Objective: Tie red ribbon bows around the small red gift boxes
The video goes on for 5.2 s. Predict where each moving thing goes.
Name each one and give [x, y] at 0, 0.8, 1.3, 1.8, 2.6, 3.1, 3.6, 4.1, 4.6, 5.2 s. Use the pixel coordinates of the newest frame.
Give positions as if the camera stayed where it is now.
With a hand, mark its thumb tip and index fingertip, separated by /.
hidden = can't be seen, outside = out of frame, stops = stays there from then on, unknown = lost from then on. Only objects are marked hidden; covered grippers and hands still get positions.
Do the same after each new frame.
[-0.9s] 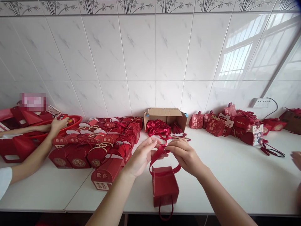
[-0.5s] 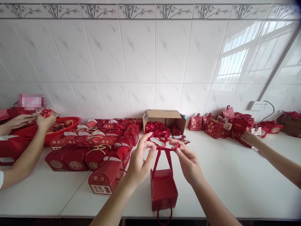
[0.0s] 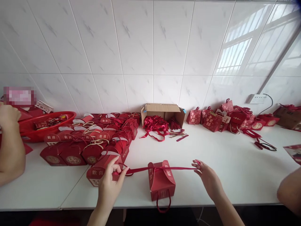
red satin ribbon: [160, 168] [162, 172] [163, 170] [162, 172] [162, 171] [163, 171] [171, 163] [173, 163] [169, 163] [170, 162]
left hand: [126, 168]/[118, 157] [131, 171]/[129, 164] [156, 172]/[158, 166] [155, 173]/[151, 164] [159, 175]/[148, 176] [157, 170]/[153, 167] [174, 165]/[174, 166] [171, 162]/[168, 170] [168, 161]/[168, 155] [166, 160]/[168, 154]
right hand: [200, 162]/[196, 165] [212, 169]/[209, 170] [170, 174]/[164, 166] [169, 174]/[166, 162] [173, 168]/[177, 167] [180, 166]/[183, 176] [178, 161]/[173, 159] [182, 163]/[182, 164] [173, 168]/[173, 167] [181, 177]/[184, 178]

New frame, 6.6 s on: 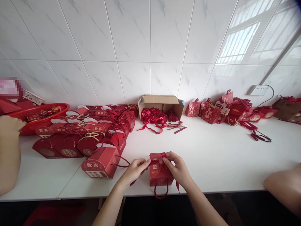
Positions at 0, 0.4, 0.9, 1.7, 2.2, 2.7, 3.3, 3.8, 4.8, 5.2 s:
small red gift box with cord handles: [160, 171] [160, 171] [160, 171] [160, 171] [160, 171] [161, 177] [161, 178] stops
red satin ribbon: [161, 158] [157, 159] [160, 155] [159, 159] [159, 159] [161, 167] [159, 171] [159, 171] [160, 175] [162, 171]
left hand: [151, 159]/[146, 170] [164, 149]/[163, 157] [158, 156]/[158, 158] [157, 158]/[156, 162] [156, 157]/[154, 155] [157, 165]/[160, 165] [155, 166]/[159, 167] [156, 166]/[160, 169] [160, 166]/[159, 173] [161, 168]/[156, 171]
right hand: [164, 157]/[161, 162] [159, 164]/[156, 166] [162, 157]/[164, 161] [162, 160]/[160, 164] [161, 159]/[161, 170] [171, 165]/[166, 157] [174, 173]/[171, 164] [167, 168]/[157, 167] [167, 171]/[156, 176] [169, 169]/[163, 166]

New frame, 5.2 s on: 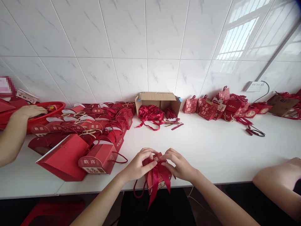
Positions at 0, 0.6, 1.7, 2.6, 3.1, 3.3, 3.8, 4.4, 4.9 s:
red satin ribbon: [158, 166] [158, 164] [156, 165] [151, 169] stops
left hand: [156, 163]/[152, 165] [159, 162]/[150, 166] [159, 169]/[147, 167] [158, 161]/[156, 162] [159, 165]/[159, 163] [160, 167]/[158, 165] [159, 167]/[155, 168] stops
right hand: [165, 163]/[159, 160] [167, 161]/[163, 161] [173, 157]/[178, 160] [163, 177]/[159, 173] [161, 181]/[160, 171] [161, 184]/[158, 172] [160, 184]/[159, 178] [162, 183]/[161, 179] [163, 183]/[162, 179]

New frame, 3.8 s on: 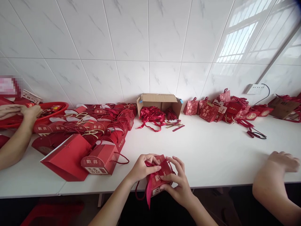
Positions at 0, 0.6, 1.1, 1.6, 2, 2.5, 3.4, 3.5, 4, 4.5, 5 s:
small red gift box with cord handles: [160, 176] [156, 174] [156, 174] [155, 174] [154, 175] [154, 177] [155, 172] [155, 172] [156, 171] [154, 168] [153, 166]
left hand: [161, 168]/[157, 168] [161, 168]/[158, 167] [160, 168]/[159, 167] [160, 166]/[153, 169] [160, 167]/[153, 165] [161, 166]/[151, 164] [155, 166]/[153, 166] [155, 163]/[153, 165] [154, 160]/[150, 162] [153, 157]/[150, 161] [133, 161]/[135, 156]
right hand: [162, 184]/[161, 179] [164, 183]/[163, 179] [164, 183]/[164, 180] [163, 175]/[165, 170] [167, 174]/[167, 179] [171, 176]/[175, 181] [172, 169]/[158, 162] [172, 171]/[156, 165] [172, 173]/[155, 166] [170, 176]/[155, 166] [164, 191]/[166, 151]

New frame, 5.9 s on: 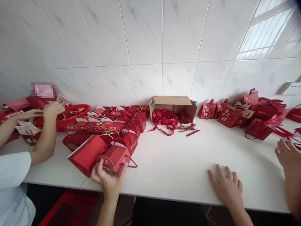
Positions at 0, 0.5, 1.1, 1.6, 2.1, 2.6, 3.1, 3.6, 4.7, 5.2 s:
small red gift box with cord handles: [113, 160] [137, 175] [174, 173] [157, 144] stops
tan handle strap: hidden hidden hidden [182, 127] [182, 132] [175, 165] [178, 177] [175, 195] hidden hidden
left hand: [126, 164]/[102, 159] [134, 182]/[123, 164] [165, 186]/[162, 162] [147, 161]/[140, 152] [151, 162]/[150, 159] [181, 175]/[182, 172] [180, 184]/[182, 190] [150, 172]/[147, 163] [122, 140]/[120, 134] unknown
right hand: [210, 172]/[218, 166] [211, 172]/[216, 167] [186, 157]/[181, 147] [175, 130]/[175, 128] [187, 129]/[185, 128] [184, 175]/[183, 167] [182, 192]/[178, 185] [240, 155]/[244, 158] [196, 221]/outside unknown

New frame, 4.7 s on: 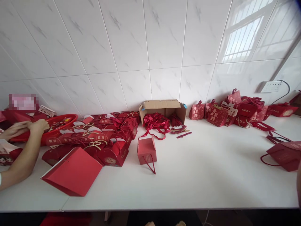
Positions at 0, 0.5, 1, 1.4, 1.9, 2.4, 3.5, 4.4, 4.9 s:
tan handle strap: hidden hidden [197, 203] [186, 222] [184, 223] outside [168, 201] [169, 219] outside
large plain red wedge-shaped gift box: [73, 172] [73, 172] [122, 192] [166, 196] [167, 197] [168, 207] outside outside [167, 208]

